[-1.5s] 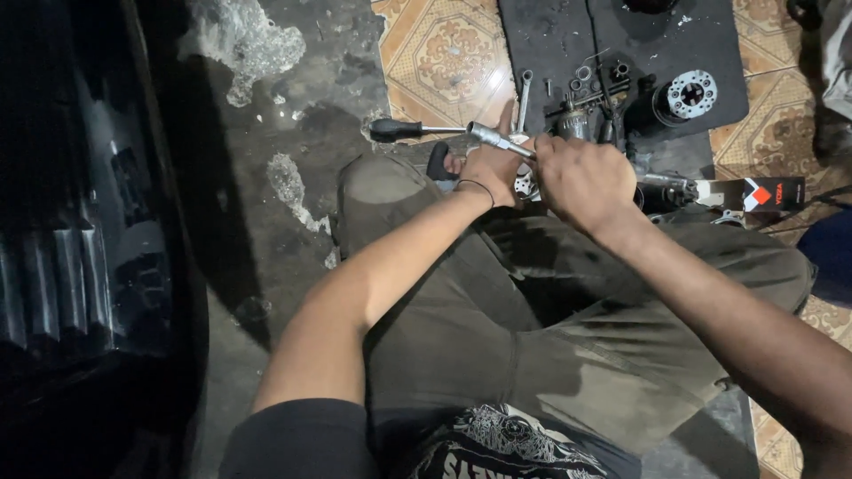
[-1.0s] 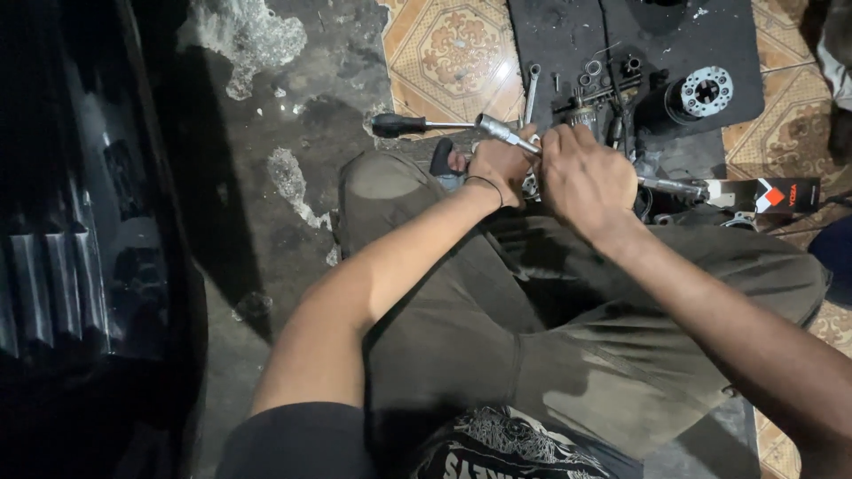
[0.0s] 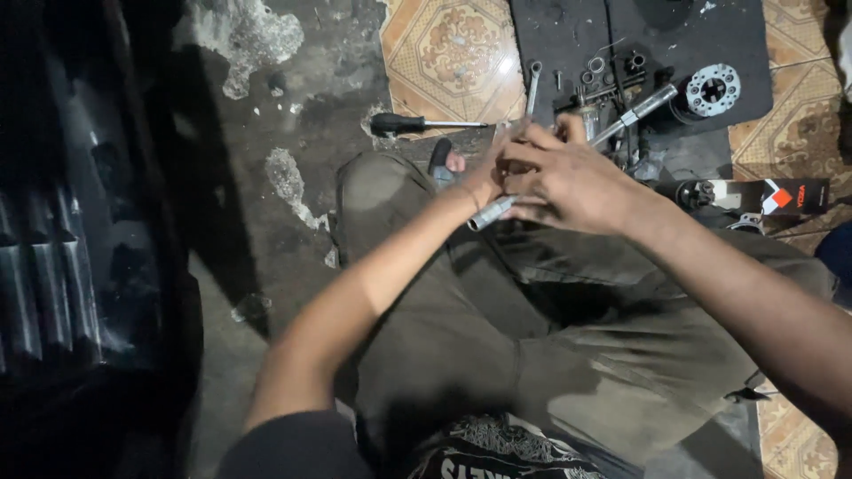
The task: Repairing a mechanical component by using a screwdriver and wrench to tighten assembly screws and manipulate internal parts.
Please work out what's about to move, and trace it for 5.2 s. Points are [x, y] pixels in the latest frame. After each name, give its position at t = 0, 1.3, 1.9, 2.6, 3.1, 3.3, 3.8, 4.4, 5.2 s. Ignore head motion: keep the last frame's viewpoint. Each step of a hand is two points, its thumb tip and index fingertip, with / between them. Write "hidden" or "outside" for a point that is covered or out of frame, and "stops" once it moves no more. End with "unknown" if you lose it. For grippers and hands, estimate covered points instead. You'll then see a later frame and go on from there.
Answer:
three-way T-handle socket wrench: [566, 160] [588, 198] [591, 176] [593, 187] [592, 190] [588, 182] [586, 183] [579, 193] [586, 176]
left hand: [549, 172]/[555, 130] [550, 188]/[566, 173] [558, 193]/[565, 188] [559, 193]/[565, 184] [546, 194]/[548, 187] [562, 186]/[567, 181] [571, 193]/[562, 192] [564, 192]/[579, 178] [581, 173]/[576, 168]
right hand: [516, 211]/[517, 193] [572, 140]/[587, 144] [581, 164]/[594, 154] [535, 192]/[535, 177] [533, 201]/[542, 182] [589, 189]/[606, 183] [589, 195]/[622, 192] outside [565, 219]/[567, 152]

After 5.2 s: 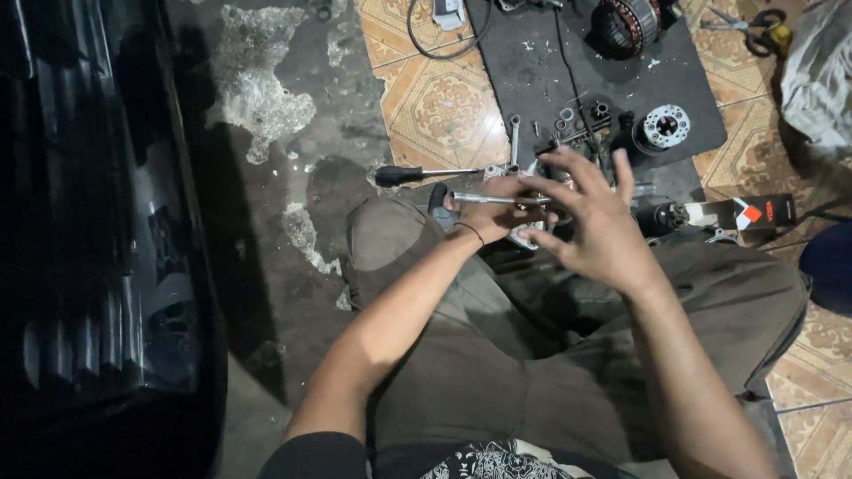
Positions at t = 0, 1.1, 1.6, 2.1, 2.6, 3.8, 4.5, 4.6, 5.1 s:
three-way T-handle socket wrench: [539, 202] [558, 218] [548, 221] [568, 209] [677, 190] [683, 193] [678, 198] stops
left hand: [545, 206]/[541, 203] [521, 216]/[523, 213] [521, 216]/[522, 212] [524, 225]/[518, 214] [511, 217]/[510, 212] [504, 214]/[511, 210] [518, 222]/[505, 216] stops
right hand: [527, 242]/[520, 183] [525, 237]/[499, 222] [512, 237]/[487, 227] [536, 238]/[509, 224] [667, 189]/[672, 169] [689, 183]/[692, 162] [679, 182]/[670, 166] stops

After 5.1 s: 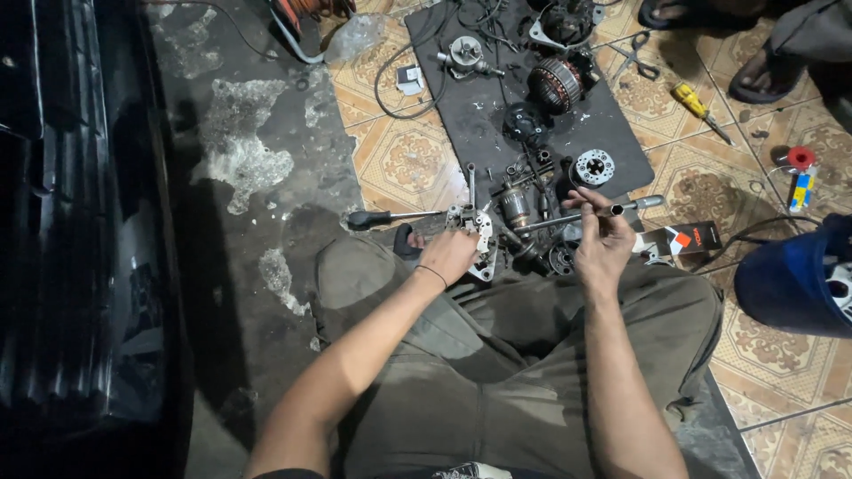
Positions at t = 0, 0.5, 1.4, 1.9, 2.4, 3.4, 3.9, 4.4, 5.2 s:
three-way T-handle socket wrench: [588, 216] [596, 213] [576, 205] [571, 201] [571, 208] [576, 219] [577, 218] [573, 218] [463, 188]
small silver bolt: hidden [463, 208] [478, 151] [489, 161] stops
left hand: [473, 252]/[470, 243] [465, 218]/[461, 215] [476, 159]/[479, 153] [471, 138]/[472, 134] [464, 255]/[467, 244] [457, 257]/[460, 260] [464, 258]/[461, 251] [446, 235]/[446, 230] [449, 231]/[447, 225]
right hand: [586, 204]/[577, 189] [595, 199]/[587, 185] [585, 198]/[585, 183] [581, 200]/[579, 184] [570, 195]/[564, 182] [577, 202]/[570, 186] [579, 200]/[572, 186] [574, 201]/[567, 187] [455, 189]/[437, 178]

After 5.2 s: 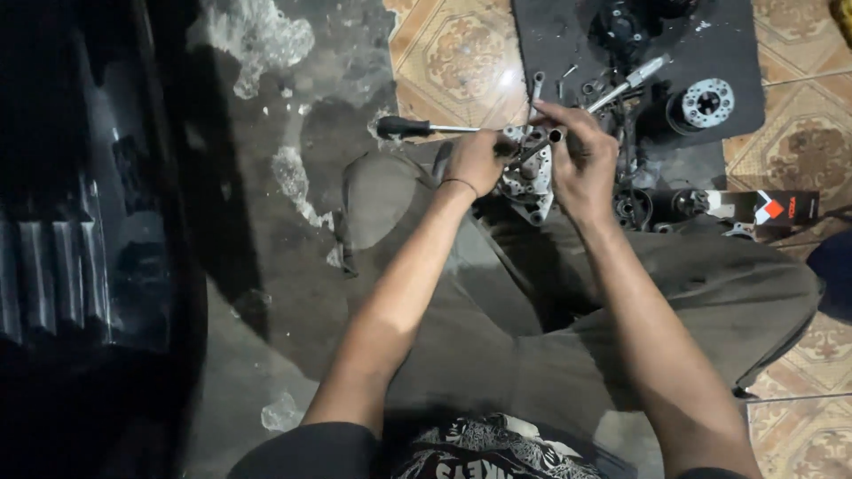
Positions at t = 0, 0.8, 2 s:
three-way T-handle socket wrench: [566, 124] [544, 115] [573, 125]
right hand: [554, 122]/[534, 103] [517, 141]/[491, 131] [548, 130]/[571, 153]

